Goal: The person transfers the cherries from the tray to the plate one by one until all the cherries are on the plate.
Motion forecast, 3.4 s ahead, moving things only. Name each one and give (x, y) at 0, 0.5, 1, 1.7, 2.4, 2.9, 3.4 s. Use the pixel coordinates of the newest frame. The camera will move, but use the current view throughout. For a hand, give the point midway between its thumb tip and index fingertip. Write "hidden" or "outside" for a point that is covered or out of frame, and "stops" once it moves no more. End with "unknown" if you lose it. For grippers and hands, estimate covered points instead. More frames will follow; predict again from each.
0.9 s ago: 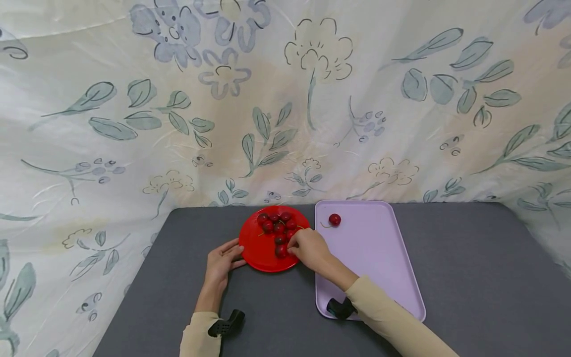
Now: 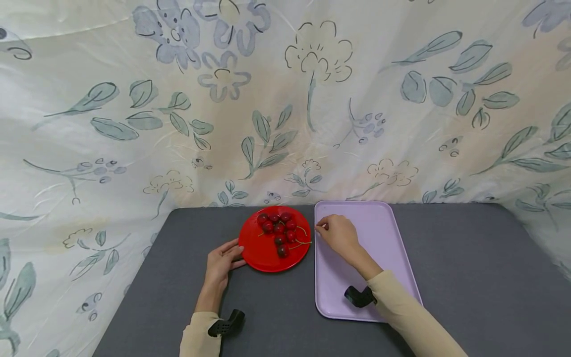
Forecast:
red cherry with stem: (334, 219) (334, 219) (333, 217) (329, 218) (307, 227) (297, 230) (298, 231)
right hand: (318, 229) (330, 230) (336, 231) (342, 222) (322, 227) (311, 230) (313, 229)

